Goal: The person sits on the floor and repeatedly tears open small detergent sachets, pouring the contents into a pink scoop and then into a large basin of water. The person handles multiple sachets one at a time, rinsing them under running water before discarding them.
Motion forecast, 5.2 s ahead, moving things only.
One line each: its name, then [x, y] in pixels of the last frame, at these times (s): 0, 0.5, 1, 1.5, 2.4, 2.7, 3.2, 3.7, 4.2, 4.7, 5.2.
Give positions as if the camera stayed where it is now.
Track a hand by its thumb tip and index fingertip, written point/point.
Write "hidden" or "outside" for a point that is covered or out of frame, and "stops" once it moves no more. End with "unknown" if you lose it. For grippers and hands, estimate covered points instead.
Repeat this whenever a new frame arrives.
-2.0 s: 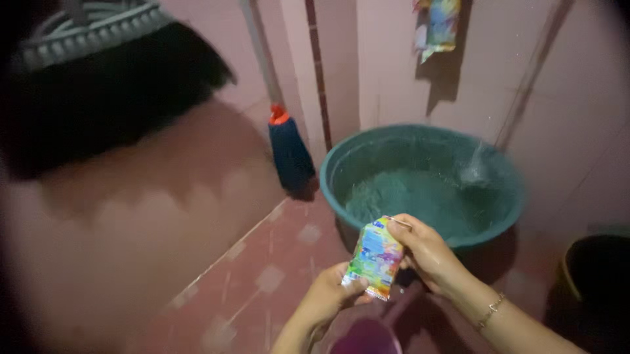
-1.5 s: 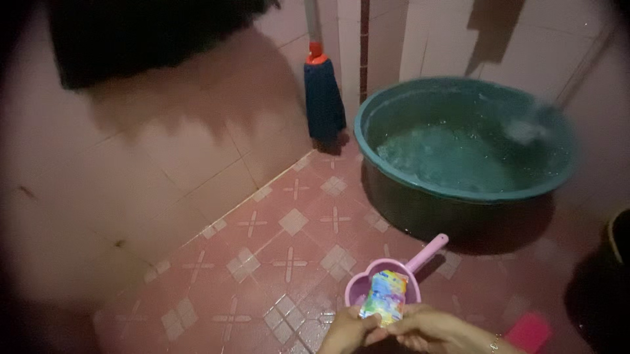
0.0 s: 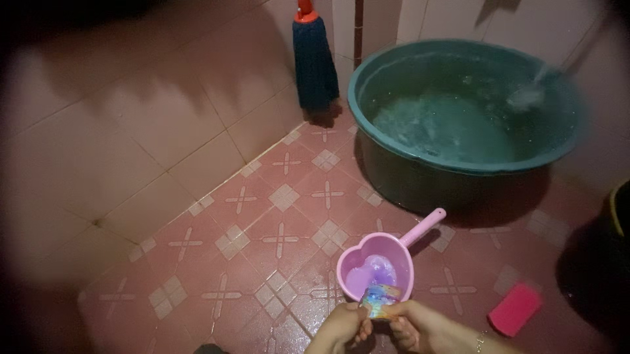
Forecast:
left hand: [368, 306]/[367, 324] [371, 307]/[377, 313] [373, 300]/[373, 309] [372, 299]/[373, 307] [370, 300]/[370, 304] [369, 296]/[367, 302] [367, 296]/[370, 303] [372, 295]/[370, 304] [369, 298]/[363, 304] [364, 296]/[357, 301] [373, 295]/[372, 297]
right hand: [386, 311]/[396, 320] [382, 304]/[399, 316] [384, 295]/[397, 311] [383, 285]/[397, 304] [378, 292]/[391, 305] [383, 286]/[387, 300] [383, 290]/[395, 306] [382, 296]/[397, 307] [387, 300]/[397, 312] [386, 304]/[389, 310] [379, 296]/[386, 310]

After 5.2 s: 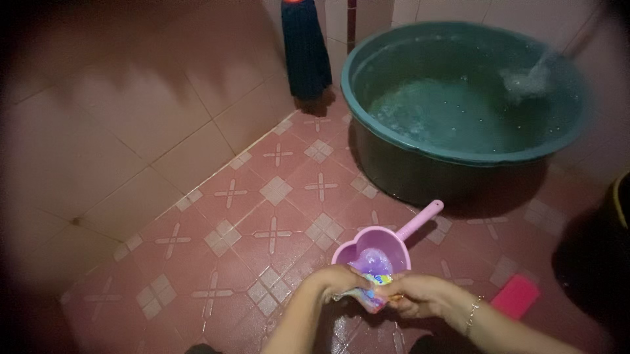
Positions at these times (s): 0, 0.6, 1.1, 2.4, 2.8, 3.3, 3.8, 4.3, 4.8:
colorful detergent sachet: [371, 291] [376, 301] [372, 274] [333, 284] outside outside [302, 171] [454, 88] [511, 65]
left hand: [371, 286]/[370, 288] [369, 289]/[369, 291] [363, 264]/[366, 270] [325, 295]/[328, 281] outside/[136, 351] outside [281, 164]/[278, 161] [446, 70]/[447, 73] [507, 46]/[503, 47]
right hand: [377, 287]/[384, 301] [378, 280]/[374, 297] [384, 274]/[388, 289] [362, 282]/[357, 277] [169, 336]/[167, 313] outside [321, 132]/[320, 138] [485, 62]/[475, 70] [541, 40]/[533, 41]

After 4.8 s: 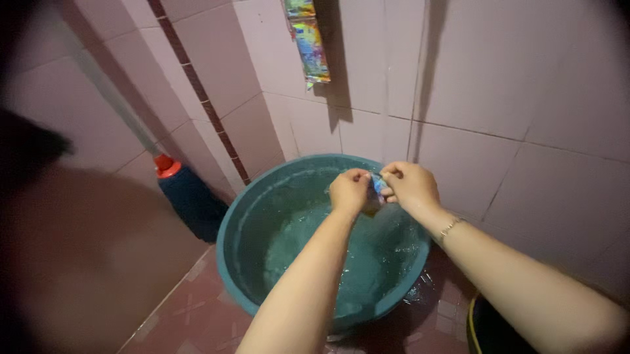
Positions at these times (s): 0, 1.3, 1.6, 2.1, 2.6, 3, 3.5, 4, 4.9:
colorful detergent sachet: [375, 193] [378, 177] [378, 176] [378, 177] [377, 178] [373, 184] [358, 199] [351, 202] [348, 207]
left hand: [367, 174]/[366, 174] [370, 165]/[369, 165] [370, 164]/[369, 165] [370, 164]/[369, 164] [371, 165]/[369, 164] [364, 173]/[364, 171] [349, 184]/[351, 180] [341, 187]/[342, 184] [337, 189]/[337, 188]
right hand: [386, 175]/[382, 174] [387, 165]/[382, 166] [387, 164]/[382, 165] [388, 164]/[385, 166] [387, 166]/[387, 168] [380, 175]/[381, 163] [367, 187]/[367, 181] [357, 189]/[355, 184] [352, 199]/[352, 189]

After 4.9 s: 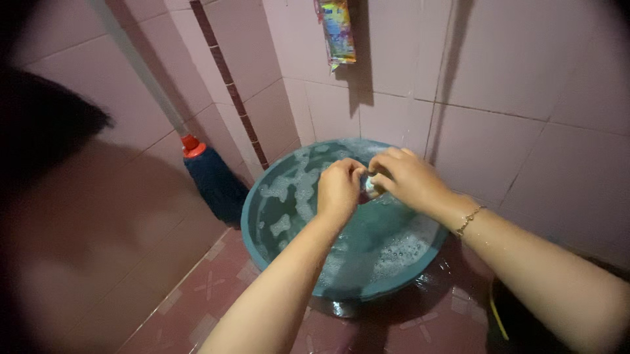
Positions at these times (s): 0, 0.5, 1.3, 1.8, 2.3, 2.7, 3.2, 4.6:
colorful detergent sachet: [370, 187] [403, 158] [404, 151] [405, 152] [404, 152] [406, 152] [365, 212] outside
left hand: [360, 169]/[360, 170] [395, 145]/[395, 139] [394, 138]/[395, 137] [392, 136]/[394, 137] [395, 137]/[395, 136] [397, 136]/[396, 134] [356, 212]/[352, 195] outside
right hand: [375, 179]/[376, 170] [403, 146]/[406, 143] [406, 138]/[405, 140] [406, 138]/[407, 140] [408, 136]/[410, 137] [411, 131]/[411, 126] [366, 200]/[371, 202] outside

